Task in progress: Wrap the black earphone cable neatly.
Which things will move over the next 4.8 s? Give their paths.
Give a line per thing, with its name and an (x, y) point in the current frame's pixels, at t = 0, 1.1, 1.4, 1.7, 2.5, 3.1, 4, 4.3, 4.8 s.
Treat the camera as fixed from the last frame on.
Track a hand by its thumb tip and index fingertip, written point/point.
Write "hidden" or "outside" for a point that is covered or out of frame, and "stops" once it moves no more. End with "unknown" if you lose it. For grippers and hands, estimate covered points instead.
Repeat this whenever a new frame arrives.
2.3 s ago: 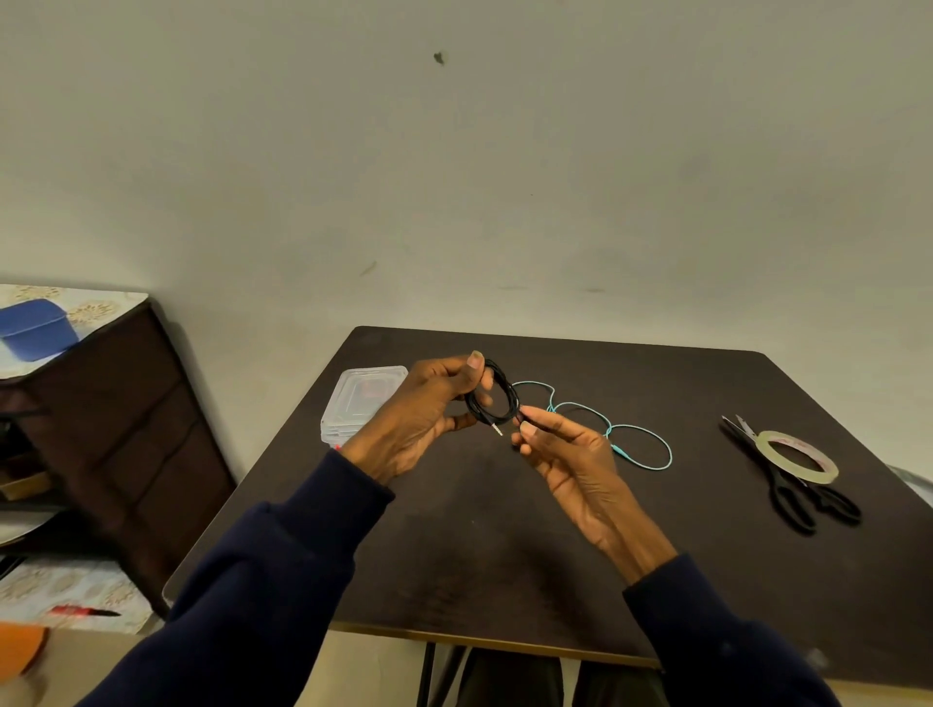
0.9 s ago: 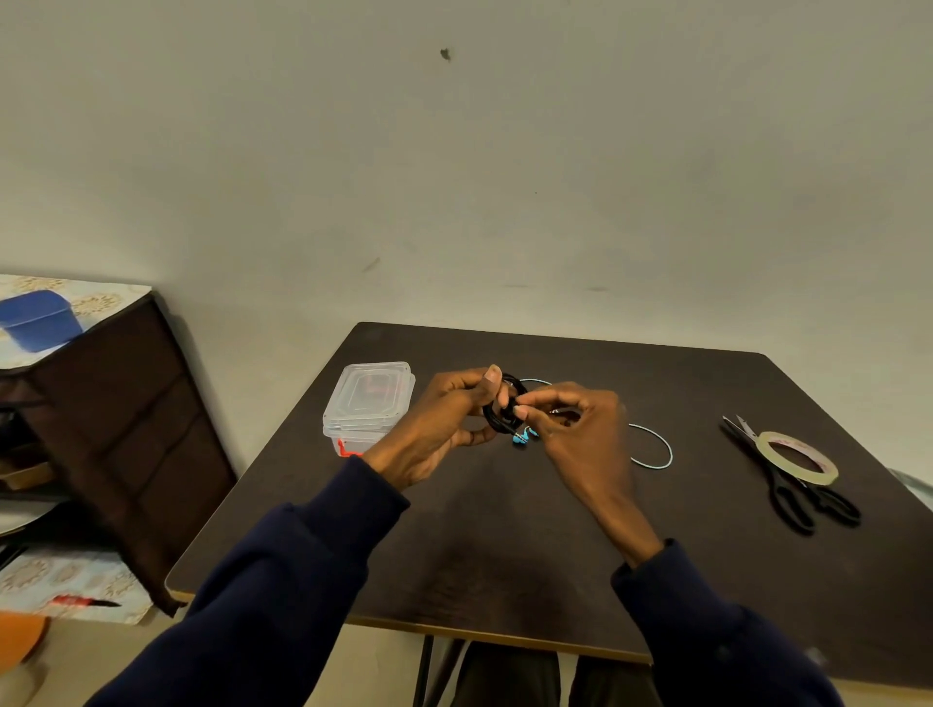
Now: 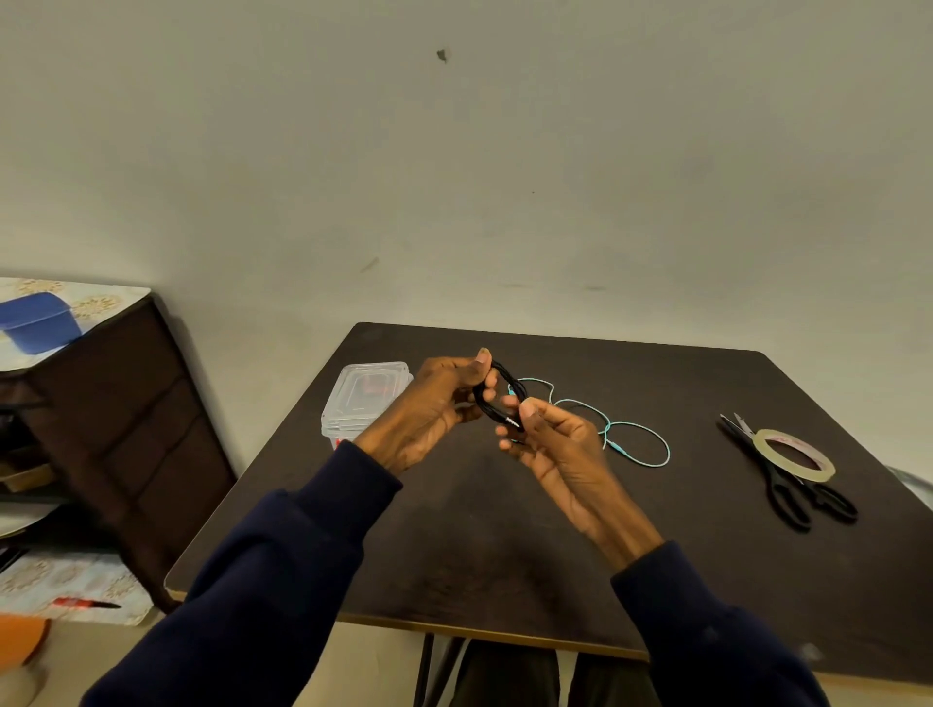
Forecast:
black earphone cable: (501, 396) (511, 402) (506, 401) (508, 408) (514, 420) (515, 462) (560, 507) (547, 514) (543, 511)
left hand: (491, 349)/(492, 386) (499, 364)/(514, 400) (494, 361)/(508, 389) (494, 369)/(508, 398) (502, 382)/(511, 407) (502, 442)/(506, 450) (543, 497)/(540, 491) (527, 500)/(527, 495) (521, 496)/(526, 489)
right hand: (523, 409)/(505, 403) (505, 437)/(515, 408) (505, 437)/(516, 410) (519, 447)/(523, 415) (525, 460)/(526, 426) (526, 473)/(528, 461) (574, 511)/(578, 508) (562, 514)/(567, 510) (564, 523)/(563, 511)

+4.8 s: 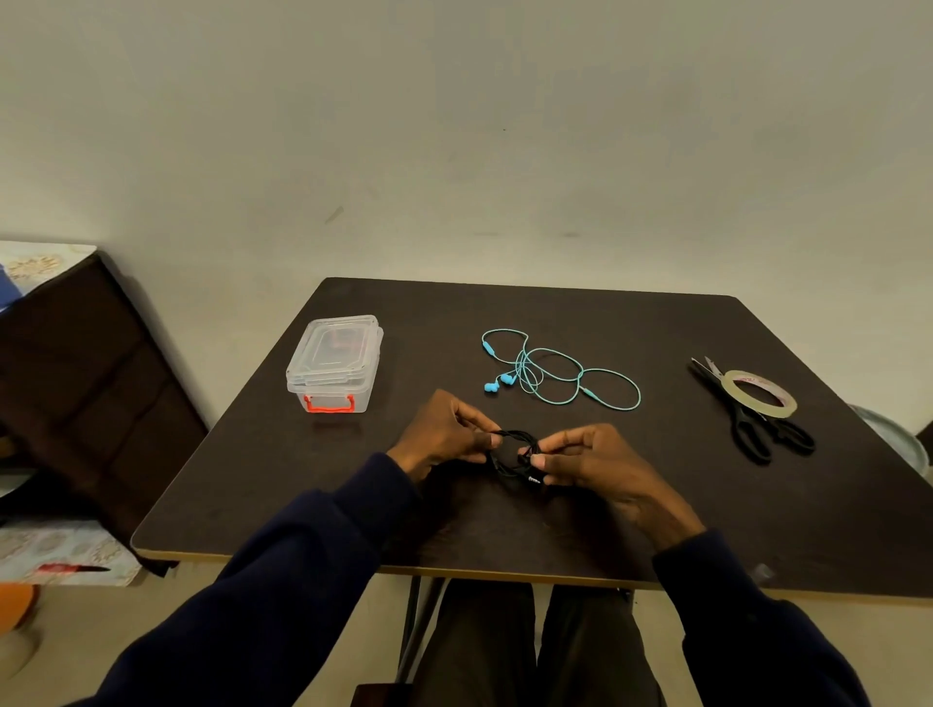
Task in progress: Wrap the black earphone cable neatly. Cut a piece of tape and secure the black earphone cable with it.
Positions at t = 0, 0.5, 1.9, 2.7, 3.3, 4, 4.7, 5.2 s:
roll of clear tape: (758, 394) (758, 394) (758, 394) (758, 394) (758, 394) (718, 360) (553, 374) (522, 376)
left hand: (493, 442)/(498, 436) (496, 425)/(500, 417) (506, 447)/(508, 438) (526, 450)/(539, 421) (603, 382)/(604, 382) (645, 363)/(655, 344) (539, 353)/(550, 341) (502, 351)/(505, 335)
right hand: (534, 466)/(534, 455) (542, 451)/(539, 431) (573, 446)/(550, 437) (616, 439)/(601, 426) (693, 406)/(678, 396) (724, 374)/(722, 370) (560, 365)/(553, 373) (544, 367)/(530, 374)

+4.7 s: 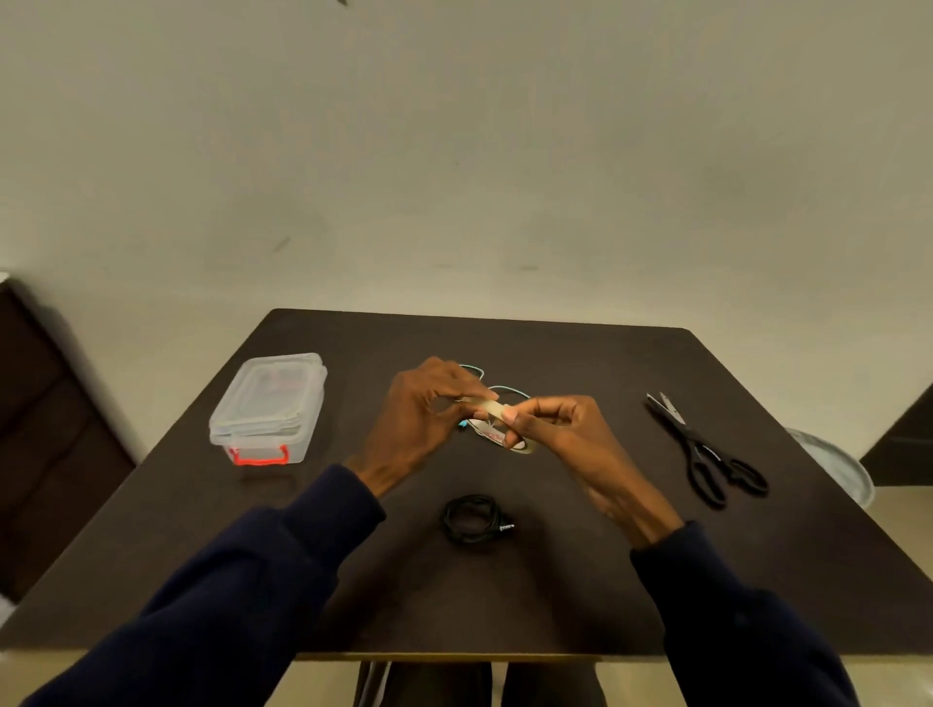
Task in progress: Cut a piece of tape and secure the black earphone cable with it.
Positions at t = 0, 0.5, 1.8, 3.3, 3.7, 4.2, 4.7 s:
roll of clear tape: (499, 426) (462, 431) (460, 437) (453, 449) (455, 452) (452, 448) (446, 456)
left hand: (484, 402)/(496, 389) (441, 404)/(446, 385) (433, 418)/(439, 390) (424, 417)/(438, 390) (421, 423)/(441, 403) (422, 414)/(438, 389) (412, 423)/(436, 404)
right hand: (506, 415)/(500, 424) (487, 420)/(474, 427) (470, 413)/(458, 426) (472, 436)/(459, 457) (467, 432)/(460, 456) (473, 437)/(455, 456) (457, 433)/(447, 457)

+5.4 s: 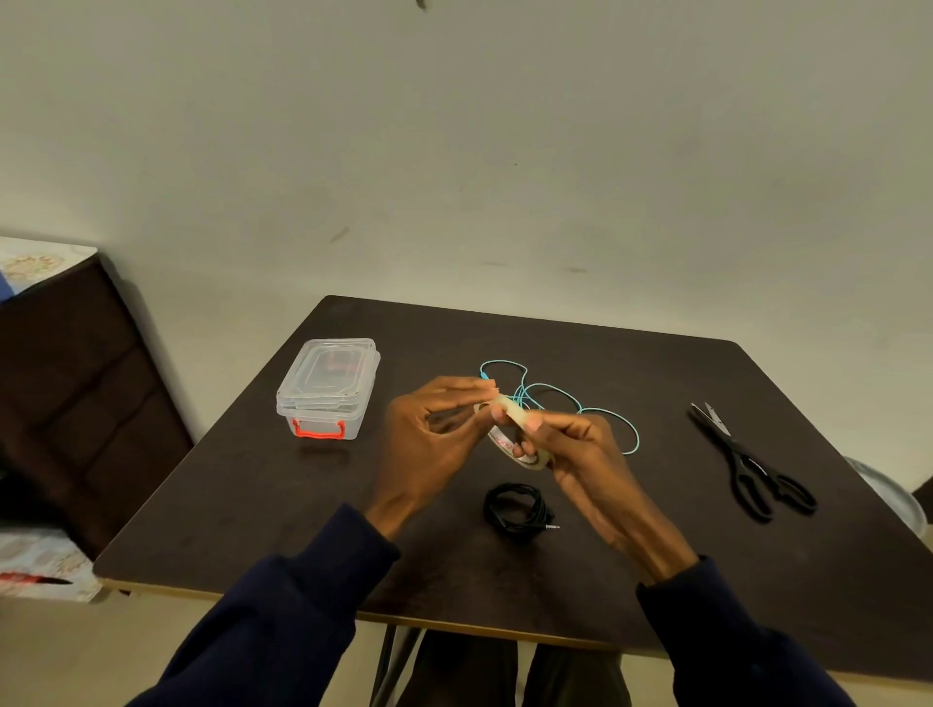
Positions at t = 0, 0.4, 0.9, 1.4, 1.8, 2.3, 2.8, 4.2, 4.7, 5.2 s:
roll of clear tape: (518, 431) (513, 422) (526, 412) (552, 419) (561, 424) (558, 422) (561, 418) (608, 441) (601, 426) (597, 423)
left hand: (495, 408)/(494, 380) (501, 401)/(503, 387) (495, 353)/(498, 357) (544, 343)/(540, 357) (557, 361)/(546, 365) (537, 387)/(541, 376) (542, 377)/(546, 374) (611, 368)/(606, 372) (624, 370)/(620, 376) (605, 359)/(601, 369)
right hand: (529, 417)/(508, 425) (511, 425)/(501, 412) (536, 436)/(527, 422) (565, 434)/(556, 425) (571, 434)/(562, 426) (570, 435)/(562, 427) (568, 436)/(562, 427) (611, 481)/(602, 459) (757, 478)/(777, 477) (763, 487)/(768, 479)

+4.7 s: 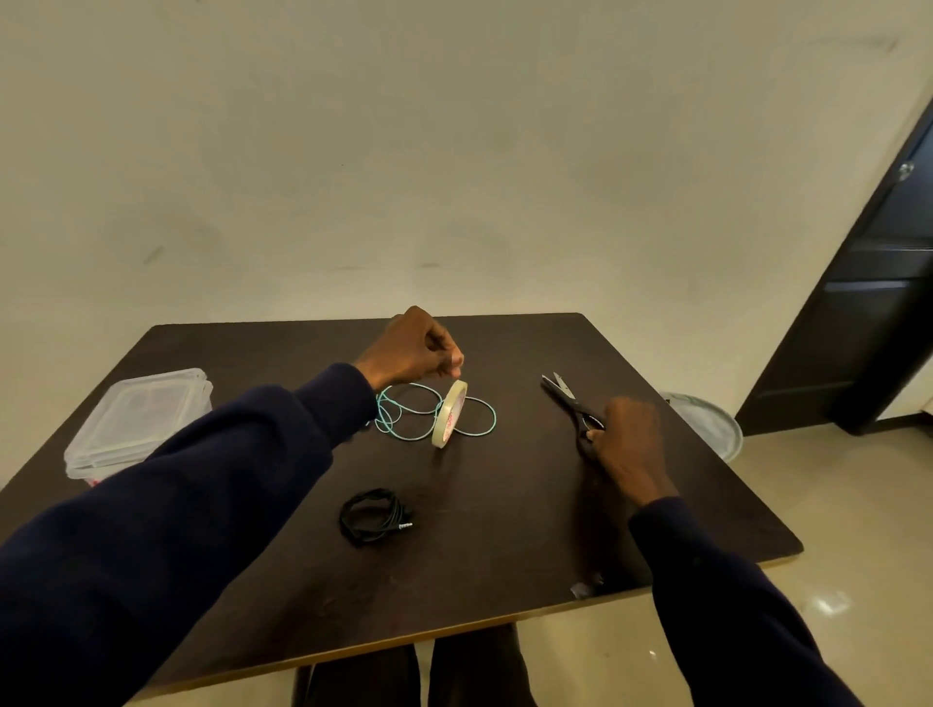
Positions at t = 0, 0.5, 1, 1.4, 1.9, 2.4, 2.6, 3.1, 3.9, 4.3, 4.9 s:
roll of clear tape: (449, 414) (445, 412) (430, 417) (423, 421) (420, 421) (414, 422) (414, 422) (403, 421) (426, 468) stops
black-handled scissors: (580, 415) (575, 415) (544, 415) (494, 414) (467, 398) (460, 403) (458, 399) (460, 397) (515, 443) (587, 426) (579, 445)
piece of clear tape: hidden hidden hidden hidden hidden hidden hidden (403, 374) (401, 394) (408, 407) (401, 404)
left hand: (458, 357)/(456, 363) (439, 350)/(437, 360) (422, 354)/(419, 361) (409, 356)/(409, 363) (413, 358)/(412, 363) (405, 343)/(406, 352) (406, 344)/(407, 353) (400, 341)/(402, 352) (389, 360)/(394, 370) (409, 376)/(409, 381) (403, 376)/(403, 382)
right hand: (592, 432)/(607, 427) (598, 438)/(602, 430) (564, 450)/(565, 415) (511, 448)/(511, 402) (488, 426)/(484, 383) (482, 427)/(480, 390) (482, 421)/(480, 387) (492, 412)/(489, 386) (533, 465)/(541, 436) (589, 452)/(625, 438) (537, 435)/(542, 436)

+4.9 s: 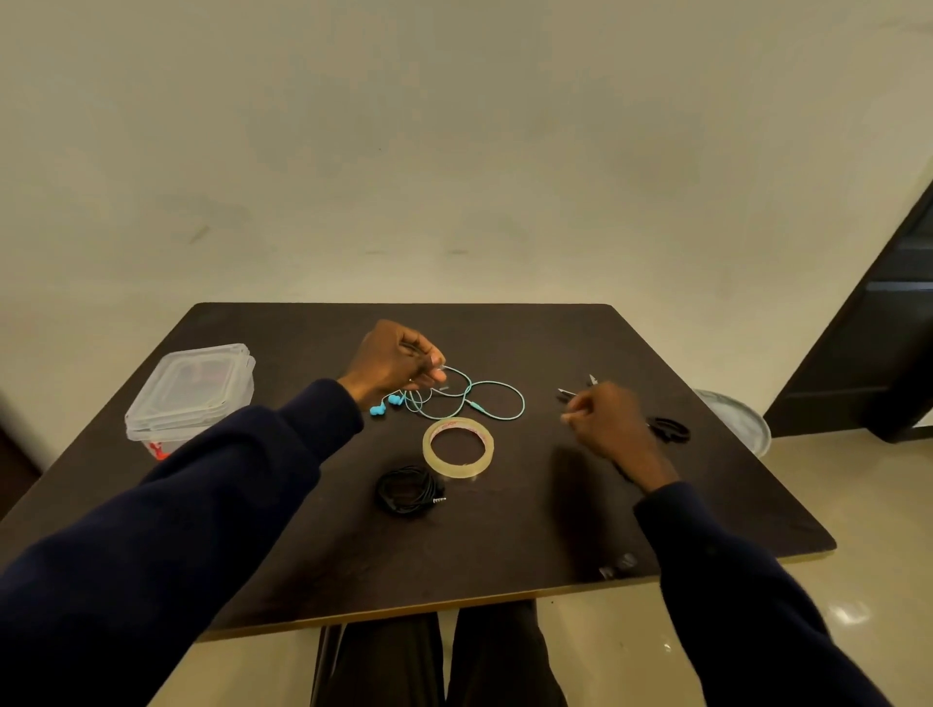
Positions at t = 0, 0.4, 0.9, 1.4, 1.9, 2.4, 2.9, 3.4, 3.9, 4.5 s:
black earphone cable: (408, 491) (408, 491) (408, 491) (408, 491) (408, 491) (408, 491) (410, 490) (400, 483) (409, 440) (416, 439)
roll of clear tape: (458, 448) (457, 447) (589, 409) (605, 415) stops
piece of clear tape: (436, 385) (426, 387) (418, 390) (433, 399) (413, 391) (419, 390) (422, 416) (416, 457) (409, 438) (413, 427)
left hand: (438, 358)/(438, 363) (429, 360)/(428, 365) (422, 364)/(421, 370) (430, 376)/(429, 379) (410, 382)/(412, 375) (402, 378)/(405, 378) (391, 482)/(394, 472) (386, 459)/(390, 460) (404, 429)/(402, 415) (410, 427)/(403, 411)
right hand: (567, 422)/(572, 423) (472, 431)/(483, 436) (619, 407)/(621, 419) (516, 385)/(512, 379) (413, 389)/(418, 377) (423, 394)/(422, 388) (425, 422)/(427, 421) (422, 464)/(422, 460) (419, 445)/(420, 439) (419, 433)/(426, 425)

